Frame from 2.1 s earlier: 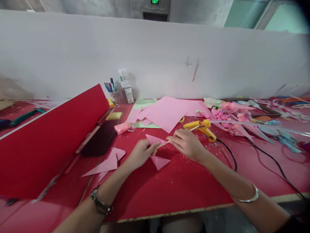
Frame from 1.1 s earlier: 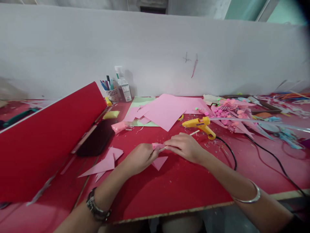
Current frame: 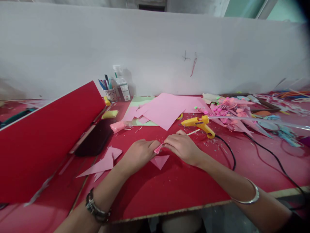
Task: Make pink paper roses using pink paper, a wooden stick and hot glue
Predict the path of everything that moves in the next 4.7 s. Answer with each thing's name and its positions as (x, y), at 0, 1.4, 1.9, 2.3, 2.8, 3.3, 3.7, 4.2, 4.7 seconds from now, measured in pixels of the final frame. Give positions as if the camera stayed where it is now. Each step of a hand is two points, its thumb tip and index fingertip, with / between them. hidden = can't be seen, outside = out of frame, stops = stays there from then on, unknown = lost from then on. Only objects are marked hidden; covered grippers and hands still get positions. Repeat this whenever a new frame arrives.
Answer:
thin wooden stick: (178, 140) (178, 141) (181, 139) (180, 139) (181, 140) (181, 144) (181, 147) (185, 143) (184, 144)
folded pink paper triangle: (158, 148) (158, 142) (156, 138) (156, 139) (157, 140) (159, 144) (160, 148) (155, 142) (155, 143)
left hand: (159, 149)/(153, 152) (160, 146)/(157, 151) (157, 139)/(155, 153) (157, 141)/(154, 154) (158, 142)/(155, 156) (162, 149)/(158, 159) (165, 154)/(156, 157) (160, 145)/(154, 159) (160, 145)/(153, 158)
right hand: (164, 145)/(166, 148) (165, 145)/(167, 149) (164, 145)/(163, 140) (164, 145)/(162, 140) (164, 146)/(166, 145) (167, 151)/(165, 154) (169, 152)/(174, 160) (167, 147)/(163, 145) (166, 149)/(166, 149)

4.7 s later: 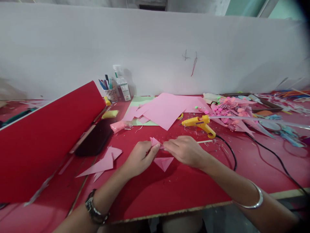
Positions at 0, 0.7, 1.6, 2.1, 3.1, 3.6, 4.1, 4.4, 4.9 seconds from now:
thin wooden stick: (185, 144) (187, 143) (188, 145) (183, 144) (185, 152) (185, 152) (185, 152) (184, 152) (189, 142)
folded pink paper triangle: (155, 143) (155, 142) (158, 145) (161, 149) (164, 156) (164, 157) (164, 157) (163, 156) (153, 138)
left hand: (160, 145)/(153, 158) (160, 142)/(155, 162) (161, 145)/(157, 159) (163, 148)/(154, 156) (167, 158)/(155, 159) (167, 159)/(155, 160) (166, 159)/(155, 160) (165, 157)/(154, 158) (150, 142)/(145, 135)
right hand: (166, 149)/(166, 149) (167, 147)/(166, 146) (168, 147)/(166, 148) (166, 149)/(167, 150) (169, 157)/(171, 163) (169, 157)/(170, 164) (169, 157)/(169, 164) (168, 156)/(168, 162) (172, 148)/(167, 142)

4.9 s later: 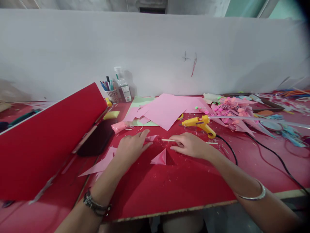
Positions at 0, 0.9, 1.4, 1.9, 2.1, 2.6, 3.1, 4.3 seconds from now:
thin wooden stick: (189, 142) (182, 144) (181, 141) (184, 144) (185, 142) (185, 143) (185, 143) (186, 146)
folded pink paper triangle: (160, 159) (160, 143) (157, 138) (155, 136) (155, 136) (157, 139) (157, 138) (157, 141)
left hand: (150, 143)/(145, 135) (163, 152)/(157, 152) (157, 139)/(156, 149) (158, 141)/(160, 146) (158, 140)/(159, 147) (160, 142)/(161, 149) (160, 142)/(159, 158) (160, 143)/(156, 162)
right hand: (172, 148)/(167, 142) (168, 146)/(166, 147) (166, 144)/(164, 144) (164, 145)/(161, 135) (166, 143)/(162, 134) (164, 147)/(169, 147) (165, 146)/(164, 141) (163, 149)/(168, 150)

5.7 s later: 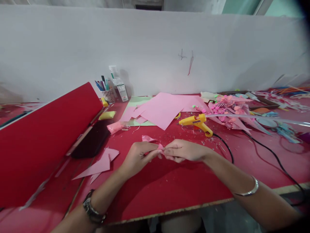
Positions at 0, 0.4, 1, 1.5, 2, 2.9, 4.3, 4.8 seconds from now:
thin wooden stick: (183, 150) (181, 145) (182, 144) (184, 142) (179, 146) (180, 142) (182, 152) (182, 144)
folded pink paper triangle: (161, 148) (156, 141) (159, 143) (152, 141) (156, 140) (156, 139) (160, 157) (154, 145)
left hand: (161, 150)/(160, 157) (156, 142)/(157, 149) (155, 141)/(156, 142) (156, 143)/(159, 142) (155, 143)/(163, 137) (155, 142)/(155, 153) (161, 157)/(160, 160) (159, 144)/(154, 169)
right hand: (164, 151)/(170, 162) (161, 148)/(163, 149) (162, 147)/(162, 144) (163, 147)/(164, 146) (161, 148)/(159, 149) (163, 146)/(158, 144) (166, 157)/(173, 168) (160, 151)/(164, 151)

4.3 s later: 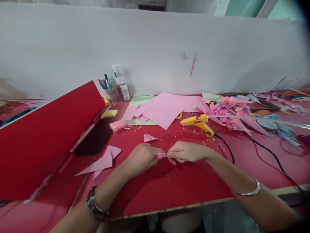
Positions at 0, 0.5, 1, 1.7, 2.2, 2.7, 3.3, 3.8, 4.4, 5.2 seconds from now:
thin wooden stick: (183, 151) (184, 143) (183, 153) (185, 149) (183, 145) (184, 145) (182, 139) (185, 149) (187, 152) (181, 141)
folded pink paper triangle: (161, 155) (156, 144) (161, 158) (161, 153) (161, 150) (162, 152) (162, 149) (163, 156) (166, 155) (154, 139)
left hand: (163, 155)/(162, 159) (161, 143)/(156, 167) (164, 157)/(158, 159) (165, 152)/(159, 166) (161, 146)/(154, 160) (163, 153)/(155, 156) (161, 147)/(153, 166) (165, 156)/(154, 158) (166, 155)/(156, 158) (155, 142)/(147, 141)
right hand: (168, 155)/(175, 166) (161, 150)/(166, 150) (166, 155)/(173, 166) (165, 155)/(168, 159) (163, 152)/(163, 151) (165, 153)/(168, 154) (164, 150)/(166, 150) (166, 157)/(170, 160) (170, 155)/(177, 163) (170, 144)/(169, 145)

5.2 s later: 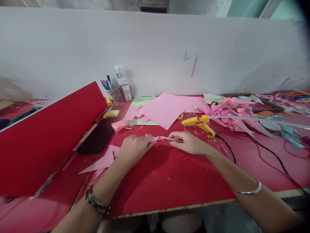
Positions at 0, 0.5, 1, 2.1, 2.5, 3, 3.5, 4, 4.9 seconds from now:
folded pink paper triangle: (155, 139) (156, 139) (166, 146) (167, 149) (163, 142) (162, 141) (162, 143) (158, 137) (160, 141)
left hand: (156, 142)/(148, 141) (161, 143)/(161, 142) (168, 151)/(167, 149) (167, 151)/(170, 153) (163, 145)/(167, 146) (162, 144)/(167, 143) (157, 143)/(161, 151) (151, 136)/(154, 144) (153, 142)/(155, 152)
right hand: (171, 144)/(170, 145) (171, 137)/(166, 128) (167, 143)/(166, 146) (167, 142)/(166, 144) (167, 145)/(165, 144) (168, 141)/(165, 143) (166, 145)/(167, 146) (172, 137)/(170, 138) (209, 134)/(216, 136)

